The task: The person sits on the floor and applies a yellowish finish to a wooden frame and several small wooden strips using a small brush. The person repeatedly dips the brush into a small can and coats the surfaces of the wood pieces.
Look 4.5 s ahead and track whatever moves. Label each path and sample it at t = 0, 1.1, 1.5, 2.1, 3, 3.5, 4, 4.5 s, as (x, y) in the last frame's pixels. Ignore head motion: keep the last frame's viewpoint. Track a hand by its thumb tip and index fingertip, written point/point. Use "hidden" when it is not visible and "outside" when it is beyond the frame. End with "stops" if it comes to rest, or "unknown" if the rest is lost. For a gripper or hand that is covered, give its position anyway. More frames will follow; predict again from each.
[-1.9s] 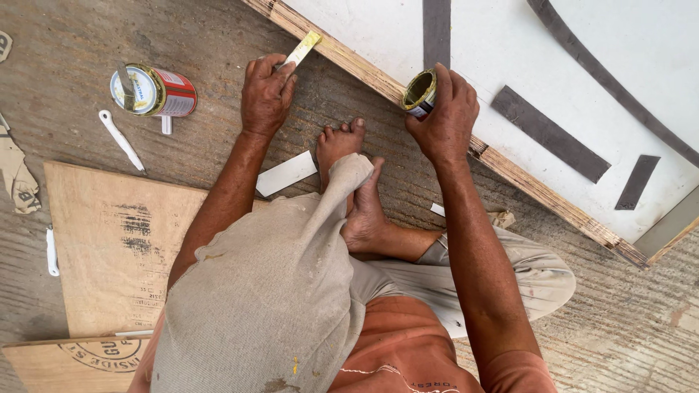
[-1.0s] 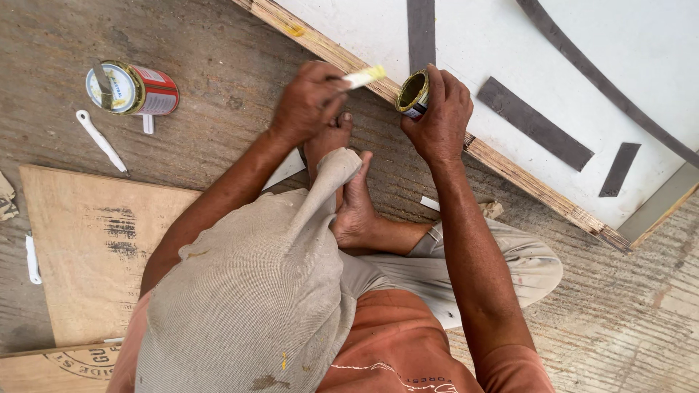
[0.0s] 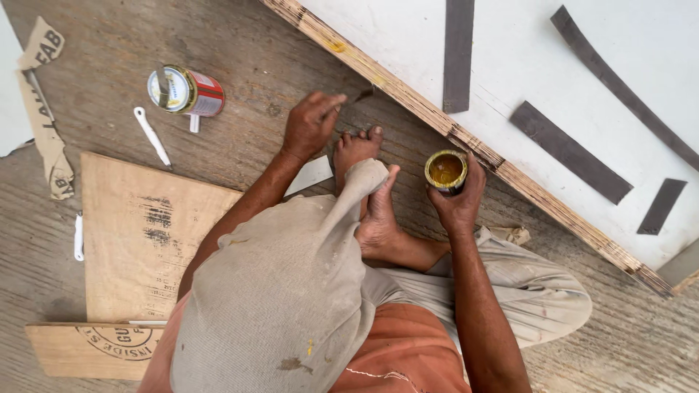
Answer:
thin flat applicator strip: (359, 96) (312, 32) (287, 8) outside (307, 30) outside (290, 14) (356, 65)
left hand: (336, 106)/(340, 93) (302, 37)/(297, 44) (284, 20)/(280, 28) (283, 7)/(279, 15) (301, 36)/(294, 44) (279, 4)/(274, 10) (289, 24)/(282, 16) (342, 73)/(341, 71)
right hand: (427, 187)/(472, 153) (439, 203)/(487, 165) (445, 199)/(490, 167) (461, 194)/(496, 168) (467, 195)/(496, 171) (464, 193)/(492, 169) (461, 193)/(486, 169) (460, 193)/(483, 170)

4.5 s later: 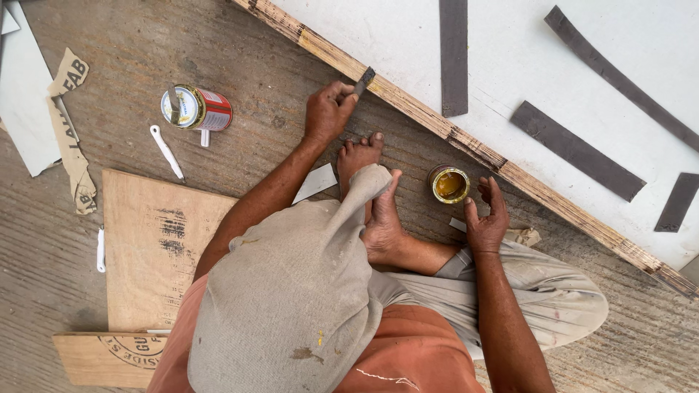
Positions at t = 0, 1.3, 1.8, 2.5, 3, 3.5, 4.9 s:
thin flat applicator strip: (363, 83) (360, 76) (300, 41) (380, 92) (356, 82) (344, 55) (363, 84)
left hand: (350, 91)/(349, 89) (351, 91)/(352, 84) (301, 56)/(289, 41) (368, 105)/(366, 100) (343, 87)/(343, 86) (370, 130)/(358, 143) (350, 92)/(349, 90)

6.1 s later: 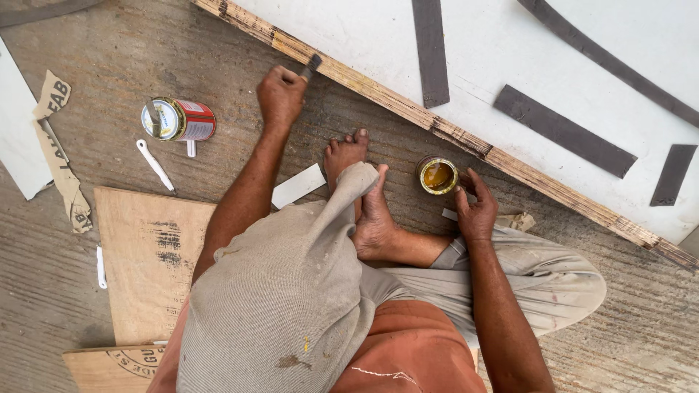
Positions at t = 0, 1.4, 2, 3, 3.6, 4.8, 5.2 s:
thin flat applicator strip: (310, 69) (344, 79) (284, 42) (375, 100) hidden (388, 121) (375, 99)
small open can of yellow finish: (437, 175) (437, 175) (437, 175) (436, 176) (446, 182) (457, 166) (486, 150)
left hand: (335, 100)/(330, 109) (331, 97)/(331, 95) (288, 61)/(283, 59) (362, 113)/(360, 110) (389, 149)/(397, 136) (371, 118)/(367, 109) (360, 102)/(360, 98)
right hand: (457, 189)/(469, 169) (457, 187)/(467, 168) (457, 188)/(468, 169) (421, 198)/(448, 159) (433, 198)/(461, 165) (443, 182)/(477, 151) (463, 170)/(512, 138)

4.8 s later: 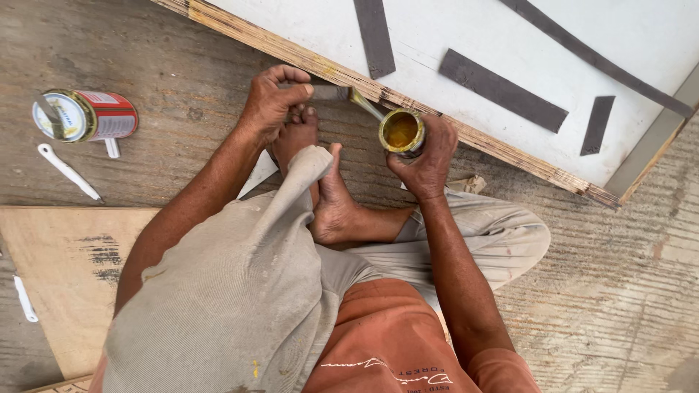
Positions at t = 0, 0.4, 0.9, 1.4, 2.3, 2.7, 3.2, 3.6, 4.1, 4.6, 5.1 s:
thin flat applicator strip: (329, 93) (312, 69) (343, 91) (325, 80) (294, 63) (258, 47) (306, 73) (325, 78) (322, 91) (285, 67) (315, 79)
small open can of yellow finish: (402, 133) (427, 113) (436, 134) (409, 150) (397, 149) stops
left hand: (309, 90)/(304, 81) (297, 74)/(296, 69) (335, 120)/(338, 107) (314, 93)/(312, 84) (286, 79)/(281, 85) (258, 64)/(253, 70) (302, 87)/(296, 94) (315, 93)/(308, 98) (312, 103)/(305, 110) (279, 86)/(273, 92) (307, 97)/(303, 97)
right hand: (392, 151)/(422, 117) (410, 137)/(452, 99) (419, 153)/(458, 121) (397, 168)/(428, 135) (397, 170)/(422, 125) (422, 183)/(430, 138) (459, 185)/(470, 147) (460, 186)/(476, 147) (460, 183)/(474, 149) (458, 181)/(469, 148) (453, 176)/(461, 148)

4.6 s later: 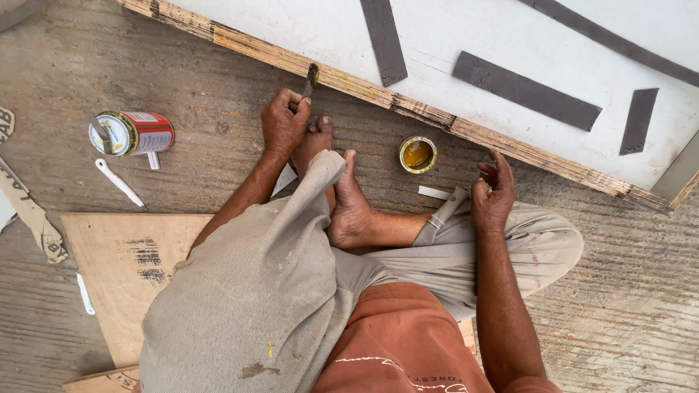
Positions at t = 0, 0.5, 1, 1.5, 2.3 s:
thin flat applicator strip: (310, 82) (338, 92) (307, 73) (350, 95) (345, 82)
left hand: (305, 100)/(299, 106) (331, 109)/(327, 109) (306, 92)/(304, 96) (343, 110)/(336, 115) (333, 98)/(328, 102)
right hand: (484, 185)/(494, 151) (478, 180)/(486, 152) (478, 179)/(484, 153) (473, 180)/(478, 154) (465, 177)/(470, 150)

